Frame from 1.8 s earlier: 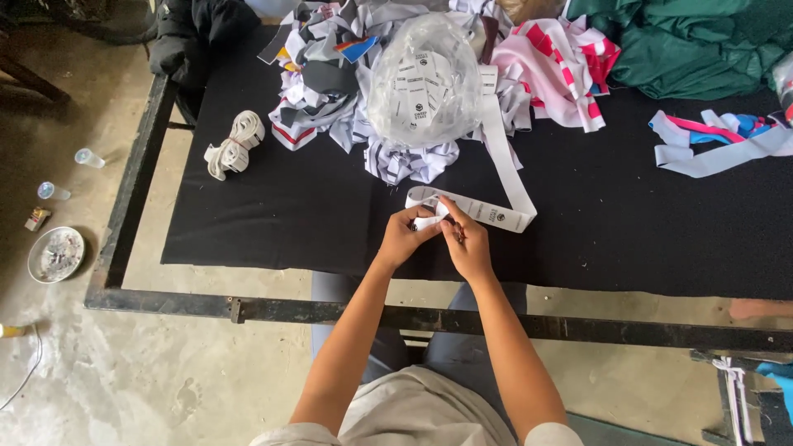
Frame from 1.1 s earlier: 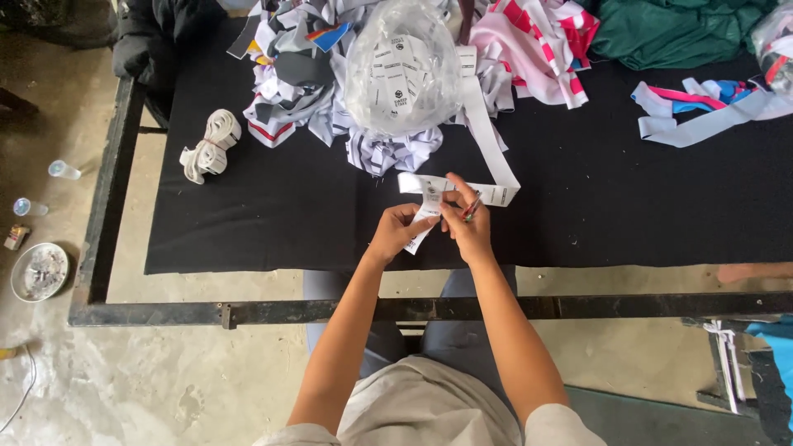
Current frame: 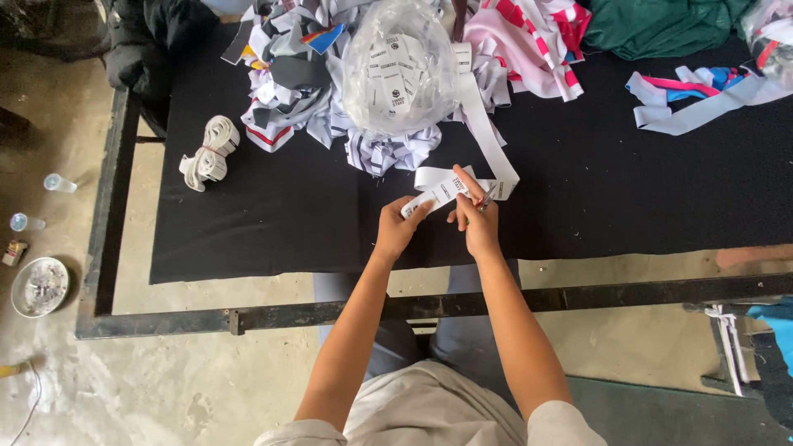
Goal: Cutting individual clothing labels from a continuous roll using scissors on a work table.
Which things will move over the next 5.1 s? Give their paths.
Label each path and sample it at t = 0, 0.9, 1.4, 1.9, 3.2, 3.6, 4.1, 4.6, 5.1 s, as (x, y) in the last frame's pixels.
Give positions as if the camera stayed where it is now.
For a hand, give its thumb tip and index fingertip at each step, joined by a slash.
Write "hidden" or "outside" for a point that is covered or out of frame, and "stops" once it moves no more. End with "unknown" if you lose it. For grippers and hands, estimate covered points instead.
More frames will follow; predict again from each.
white printed label ribbon: (446, 188) (449, 186) (463, 180) (474, 178) (480, 181) (484, 180) (485, 181) (481, 180) (488, 194)
small thread snip scissors: (483, 201) (487, 204) (543, 205) (588, 207) (439, 211) (441, 215) (441, 216) (455, 191) (442, 191)
left hand: (432, 204)/(426, 215) (402, 188)/(408, 207) (372, 182)/(379, 200) (339, 181)/(353, 195) (423, 202)/(410, 216) (426, 203)/(421, 206) (420, 200)/(420, 204) (409, 196)/(409, 203) (412, 199)/(414, 202)
right hand: (458, 196)/(458, 169) (463, 196)/(463, 167) (514, 188)/(524, 161) (563, 182)/(585, 160) (427, 211)/(427, 211) (426, 214)/(424, 213) (422, 212)/(421, 211) (451, 190)/(442, 184) (447, 193)/(435, 191)

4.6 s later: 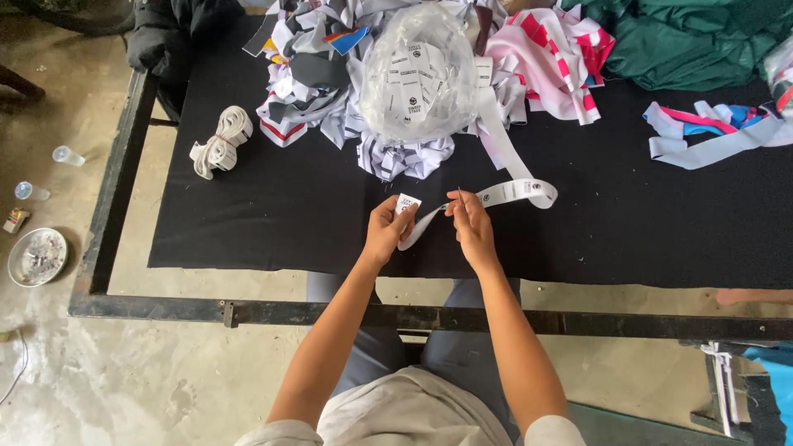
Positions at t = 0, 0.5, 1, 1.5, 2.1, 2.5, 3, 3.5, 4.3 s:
small thread snip scissors: (462, 204) (449, 203) (434, 213) stops
right hand: (458, 203)/(449, 197) (453, 206)/(441, 202) (438, 217)/(431, 210) stops

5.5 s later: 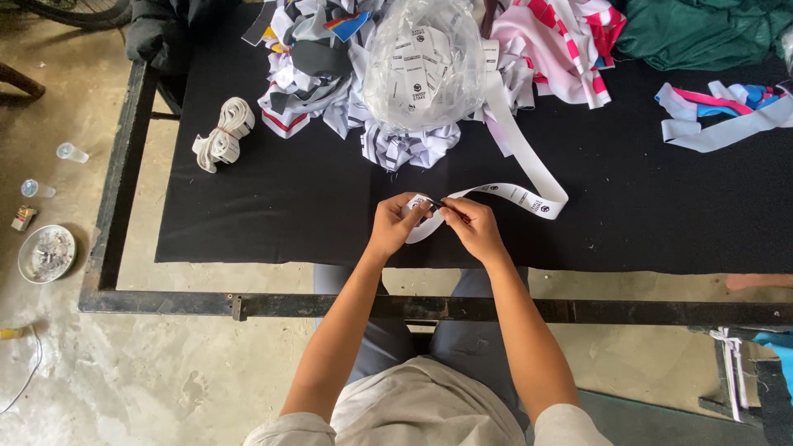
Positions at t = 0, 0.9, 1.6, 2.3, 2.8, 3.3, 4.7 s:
white printed label ribbon: (502, 190) (502, 182) (461, 193) (461, 192) (459, 193) (450, 194) (461, 176)
small thread snip scissors: (441, 206) (440, 205) (482, 197) (569, 206) (538, 188) (516, 191) (532, 188)
left hand: (428, 204)/(431, 205) (432, 201)/(433, 206) (441, 219)/(441, 199) (355, 182)/(356, 166) (427, 213)/(415, 194) (434, 218)/(422, 205) (425, 205)/(422, 184)
right hand: (441, 206)/(437, 202) (445, 204)/(438, 202) (467, 199)/(471, 196) (558, 191)/(560, 202) (510, 189)/(516, 188) (498, 188)/(491, 190) (512, 187)/(512, 163)

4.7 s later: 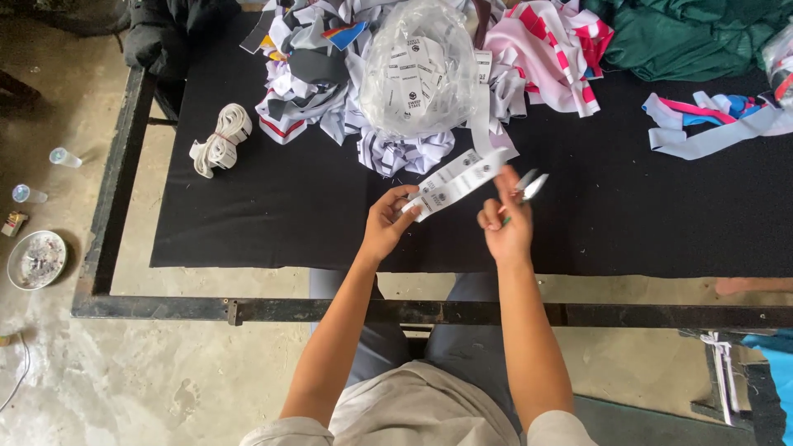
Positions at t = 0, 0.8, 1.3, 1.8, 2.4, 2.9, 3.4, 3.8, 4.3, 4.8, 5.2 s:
white printed label ribbon: (456, 181) (448, 185) (444, 184) (446, 191) (457, 192) (448, 191) (443, 197) (457, 194) (447, 179) (444, 179) (444, 167)
small thread snip scissors: (525, 192) (465, 217) (446, 216) (494, 199) (518, 197) (490, 202) (475, 203) (506, 197) (523, 192) (506, 196) (425, 240)
left hand: (421, 209)/(418, 188) (429, 218)/(428, 199) (422, 216)/(427, 196) (428, 225)/(429, 191) (411, 204)/(403, 185) (441, 223)/(432, 221) (433, 218)/(428, 207) (436, 220)/(429, 195) (360, 188)/(356, 174) (358, 189)/(348, 173) (401, 199)/(387, 179)
right hand: (505, 191)/(505, 168) (431, 217)/(436, 219) (433, 218)/(428, 204) (457, 206)/(462, 192) (480, 197)/(485, 188) (455, 206)/(456, 199) (449, 213)/(446, 194) (478, 198)/(480, 175) (496, 194)/(506, 169) (480, 192)/(490, 184) (422, 231)/(424, 197)

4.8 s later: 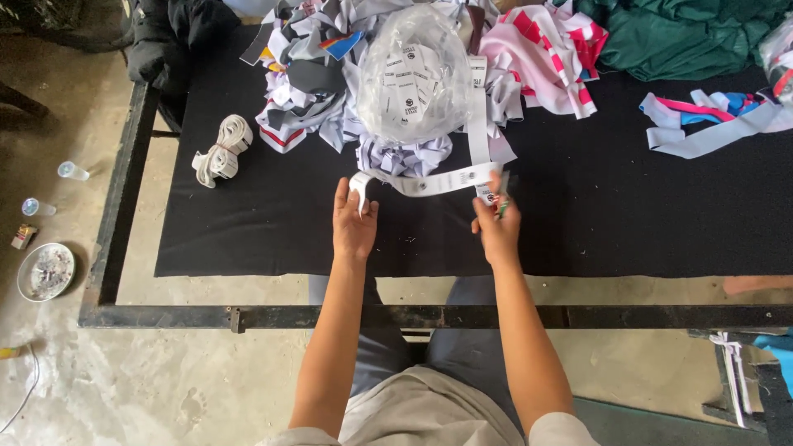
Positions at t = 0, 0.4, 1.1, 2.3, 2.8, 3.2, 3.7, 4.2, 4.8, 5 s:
white printed label ribbon: (440, 182) (439, 171) (448, 194) (467, 168) (465, 166) (465, 166) (463, 197) (465, 189) (461, 165) (462, 163)
small thread snip scissors: (502, 198) (422, 244) (484, 198) (431, 229) (427, 233) (442, 225) (504, 201) (491, 198) (443, 223) (454, 213)
left hand: (355, 195)/(345, 179) (398, 203)/(384, 184) (432, 231)/(426, 204) (423, 216)/(415, 193) (419, 214)/(410, 184) (426, 227)/(425, 187) (426, 225)/(424, 205) (419, 215)/(411, 205) (431, 235)/(424, 221) (437, 237)/(434, 228)
right hand: (475, 195)/(485, 186) (419, 235)/(419, 200) (447, 193)/(444, 203) (422, 224)/(422, 197) (419, 225)/(410, 205) (425, 225)/(419, 203) (474, 201)/(482, 172) (474, 198)/(497, 169) (425, 222)/(424, 193) (432, 214)/(431, 192)

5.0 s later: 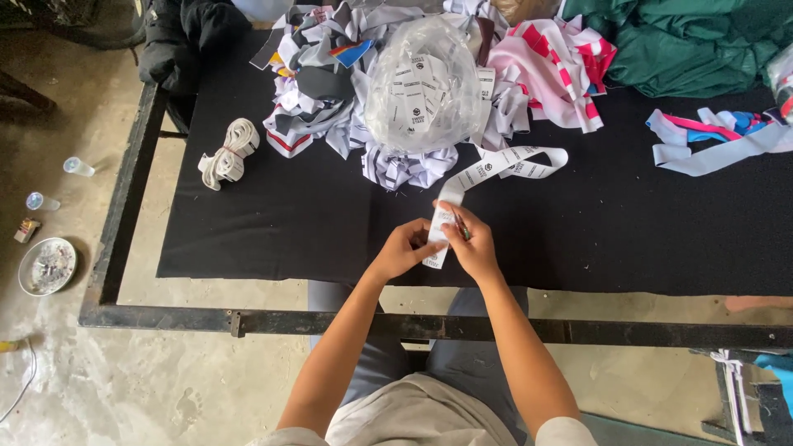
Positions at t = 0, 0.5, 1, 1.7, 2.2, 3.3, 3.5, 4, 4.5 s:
white printed label ribbon: (471, 176) (468, 203) (486, 227) (478, 192) (479, 198) stops
small thread snip scissors: (461, 225) (484, 216) (526, 209) (481, 219) (447, 237) (463, 207) (455, 214) (446, 216) (443, 219)
left hand: (443, 248)/(440, 239) (444, 259)/(447, 249) (446, 280)/(454, 273) (408, 194)/(402, 172) (406, 200)/(410, 178) (426, 211)/(419, 197) (423, 214)/(418, 202) (433, 220)/(426, 200) (441, 229)/(438, 207)
right hand: (439, 225)/(438, 203) (459, 212)/(463, 197) (492, 208)/(505, 184) (466, 213)/(473, 209) (426, 238)/(427, 227) (464, 216)/(461, 210) (458, 214)/(450, 208) (457, 212)/(460, 223) (450, 213)/(455, 226)

